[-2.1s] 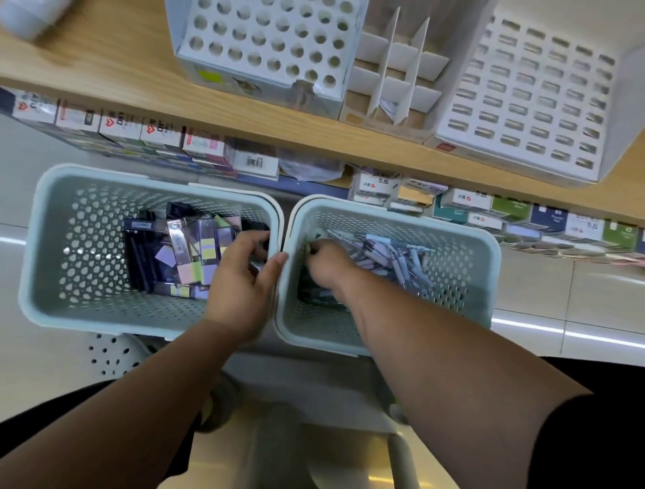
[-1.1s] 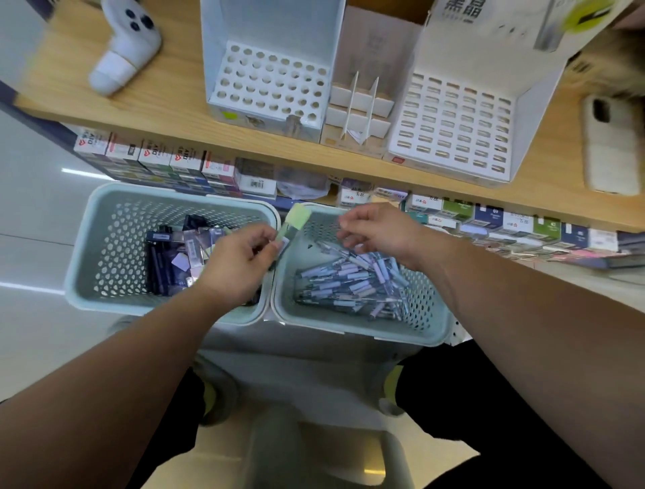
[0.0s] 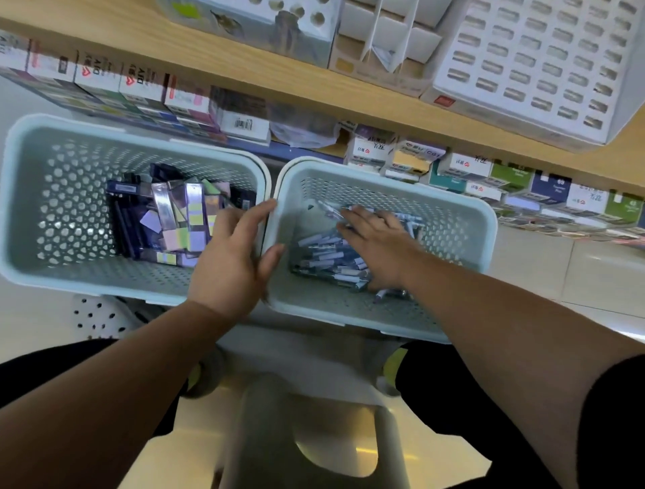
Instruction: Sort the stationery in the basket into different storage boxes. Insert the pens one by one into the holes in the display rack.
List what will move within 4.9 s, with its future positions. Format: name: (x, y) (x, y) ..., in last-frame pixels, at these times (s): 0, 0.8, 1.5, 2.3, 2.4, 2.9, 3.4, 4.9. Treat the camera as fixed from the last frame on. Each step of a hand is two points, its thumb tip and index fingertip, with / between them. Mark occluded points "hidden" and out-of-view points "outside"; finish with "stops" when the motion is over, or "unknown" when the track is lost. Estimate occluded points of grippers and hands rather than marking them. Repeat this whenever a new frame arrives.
bunch of pastel pens: hidden (351, 245) (376, 221) (381, 213) (386, 203) (506, 128) hidden outside
blue pen: hidden hidden hidden hidden hidden hidden (437, 219) outside
left hand: (278, 246)/(268, 201) (279, 245)/(270, 202) (280, 242)/(272, 198) (381, 287)/(365, 246) (396, 295)/(386, 248) (379, 170)/(446, 240) (335, 216)/(374, 175) outside
right hand: (370, 283)/(341, 220) (351, 269)/(356, 249) (363, 248)/(378, 240) (355, 220)/(360, 209) (358, 206)/(361, 193) (508, 49)/outside unknown

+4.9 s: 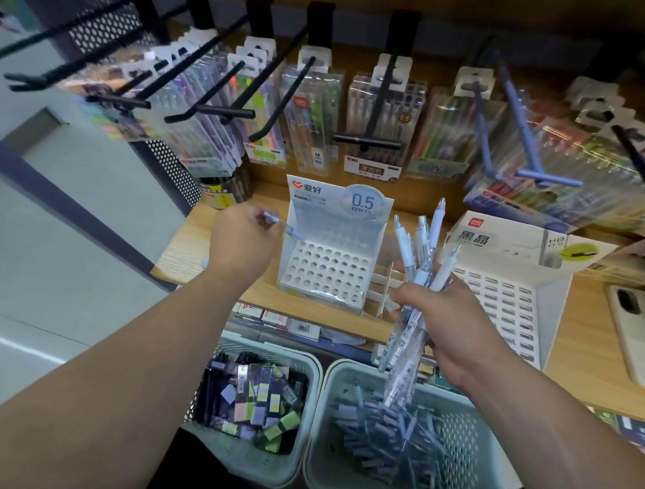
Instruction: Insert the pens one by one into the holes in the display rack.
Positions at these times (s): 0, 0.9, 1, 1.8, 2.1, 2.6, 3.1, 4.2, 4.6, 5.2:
bunch of pastel pens: (415, 308) (431, 307) (429, 305) (406, 324) (391, 309) (362, 345) (381, 325) (435, 312) (415, 340) (415, 316)
blue pen: hidden hidden hidden hidden hidden (317, 293) (337, 292) (315, 232) stops
blue pen: hidden hidden hidden hidden hidden hidden hidden hidden (398, 270) (357, 276)
left hand: (277, 220)/(277, 217) (307, 233)/(281, 219) (297, 227)/(279, 220) (285, 255)/(277, 254) (343, 281)/(336, 294) (321, 280)/(325, 295) (335, 272)/(340, 287) (320, 235)/(311, 241) (375, 238)/(377, 263) (340, 264)/(334, 256)
right hand: (388, 294)/(389, 272) (403, 293)/(405, 282) (401, 294)/(405, 283) (379, 309)/(372, 290) (369, 290)/(366, 265) (327, 330)/(315, 324) (350, 305)/(349, 298) (410, 293)/(408, 284) (377, 323)/(371, 307) (391, 280)/(398, 275)

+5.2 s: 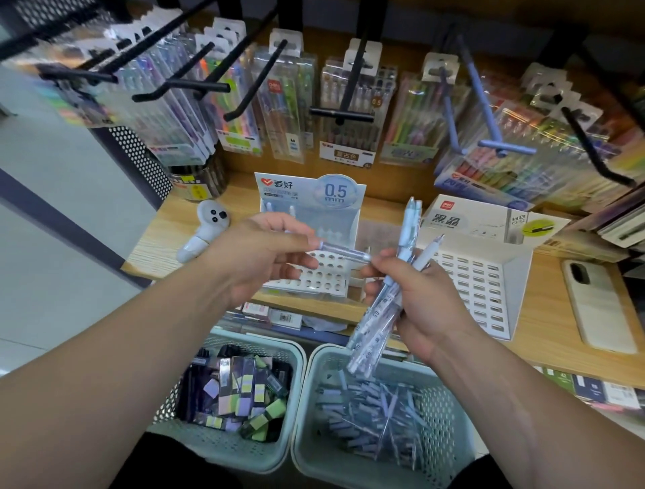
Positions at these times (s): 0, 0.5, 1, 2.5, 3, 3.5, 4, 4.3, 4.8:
bunch of pastel pens: (393, 292) (362, 306) (380, 296) (391, 292) (387, 296) (401, 297) (416, 299) (426, 300) (411, 304)
blue pen: (338, 250) (320, 293) (266, 220) (286, 221) stops
light teal pen: hidden hidden hidden (377, 292) (366, 294) (350, 242) (299, 230) (303, 229) (309, 226)
left hand: (320, 247)/(313, 239) (335, 302)/(332, 286) (267, 222)/(267, 222) (373, 299)/(359, 303) (355, 307)/(356, 310) (313, 233)/(312, 238) (296, 219)/(288, 233) (302, 218)/(295, 229) (309, 224)/(303, 219)
right hand: (370, 260)/(375, 255) (330, 284)/(335, 285) (352, 263)/(355, 263) (376, 243)/(379, 259) (377, 240)/(375, 258) (391, 234)/(391, 250) (406, 240)/(406, 255) (416, 240)/(417, 258) (387, 264)/(390, 267)

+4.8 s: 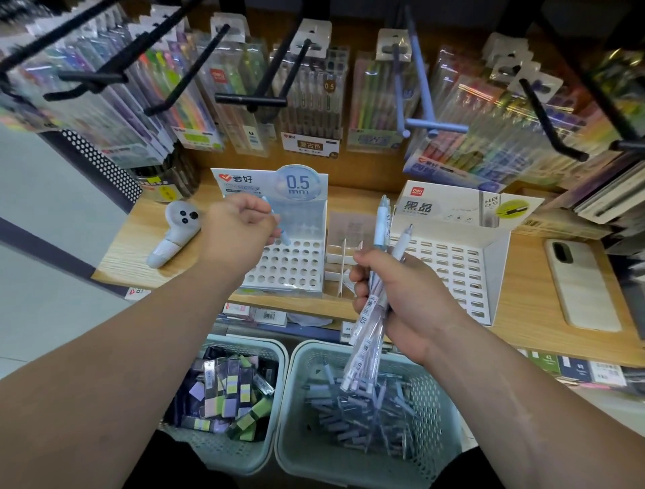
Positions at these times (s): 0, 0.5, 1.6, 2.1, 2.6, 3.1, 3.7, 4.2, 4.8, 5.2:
bunch of pastel pens: (377, 297) (359, 304) (362, 305) (374, 289) (374, 291) (390, 289) (389, 299) (358, 321) (369, 325) (382, 314)
light teal pen: hidden hidden (298, 228) (310, 259) (324, 259) (281, 224) (292, 216) stops
light teal pen: hidden hidden hidden hidden hidden hidden hidden (316, 239) (249, 220) (267, 224)
left hand: (276, 219)/(268, 214) (260, 217)/(262, 200) (294, 209)/(294, 216) (290, 247)/(264, 222) (320, 266)/(315, 266) (285, 217)/(277, 234) (297, 220)/(289, 237) (322, 231)/(330, 245) (247, 198)/(247, 211) (273, 225)/(268, 242)
right hand: (351, 257)/(354, 260) (333, 269)/(330, 264) (329, 256)/(327, 256) (344, 258)/(341, 258) (340, 263)/(341, 265) (359, 255)/(361, 256) (363, 264)/(351, 259) (314, 293)/(300, 287) (330, 295)/(313, 279) (351, 278)/(338, 260)

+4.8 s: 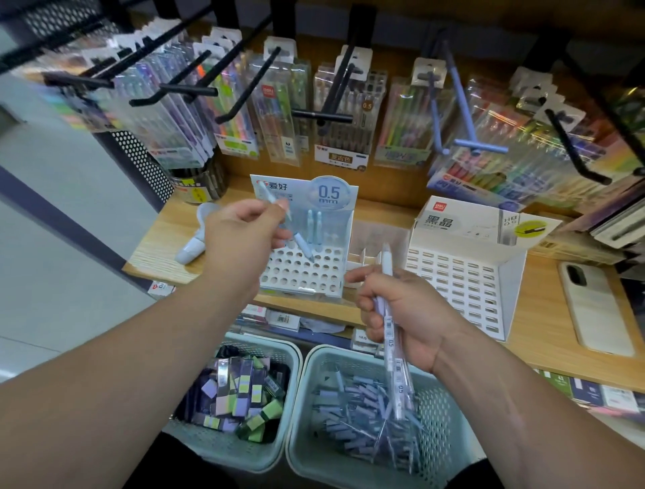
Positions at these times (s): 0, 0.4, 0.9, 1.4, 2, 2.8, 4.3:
bunch of pastel pens: (392, 328) (405, 319) (413, 317) (409, 309) (402, 302) (384, 313) (419, 301)
light teal pen: (287, 222) (299, 228) (307, 240) (313, 236) stops
lavender pen: hidden hidden hidden hidden hidden (352, 275) (321, 214)
lavender pen: hidden hidden hidden hidden hidden (345, 300) (394, 278)
left hand: (283, 202)/(282, 214) (302, 230)/(297, 244) (313, 242)/(302, 253) (309, 230)/(310, 232) (331, 229)/(313, 253) (347, 287)/(336, 305) (325, 218)/(326, 212)
right hand: (356, 297)/(340, 281) (377, 283)/(364, 265) (388, 273)/(380, 261) (385, 264)/(380, 254) (387, 254)/(382, 245) (365, 256)/(355, 271) (411, 241)/(396, 255)

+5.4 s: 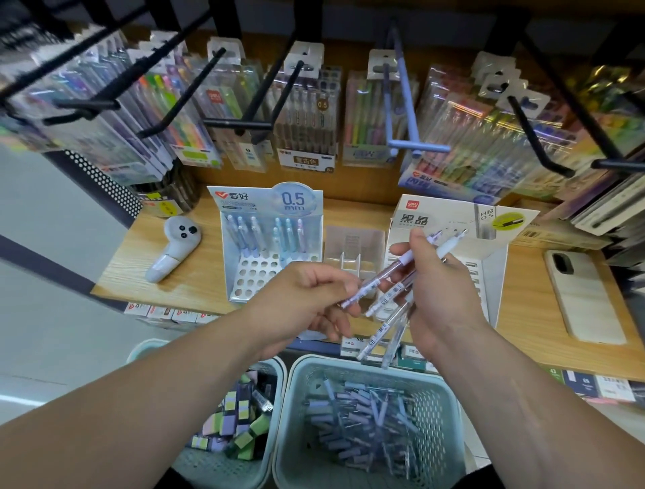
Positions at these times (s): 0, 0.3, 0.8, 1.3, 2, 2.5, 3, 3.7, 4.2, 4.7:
bunch of pastel pens: (408, 300) (413, 297) (396, 320) (411, 315) (411, 314) (409, 310) (393, 316) (334, 360) (361, 329) (380, 319)
lavender pen: (388, 272) (364, 262) (317, 253) (297, 226) (306, 233) (312, 230) (311, 237) stops
white pen: hidden hidden hidden hidden hidden hidden (409, 281) (279, 287) (245, 237) (248, 242)
left hand: (355, 289)/(362, 293) (324, 288)/(326, 282) (278, 229)/(277, 219) (291, 215)/(289, 215) (305, 230)/(301, 227) (309, 228)/(307, 236) (371, 323)/(364, 343) (237, 313)/(223, 306) (195, 235)/(190, 229) (240, 231)/(242, 227)
right hand: (414, 229)/(394, 251) (393, 233)/(389, 245) (354, 272)/(352, 267) (374, 261)/(370, 263) (381, 255)/(370, 265) (379, 253)/(366, 253) (383, 250)/(370, 242) (309, 245)/(305, 270) (369, 220)/(335, 257) (383, 222)/(348, 254)

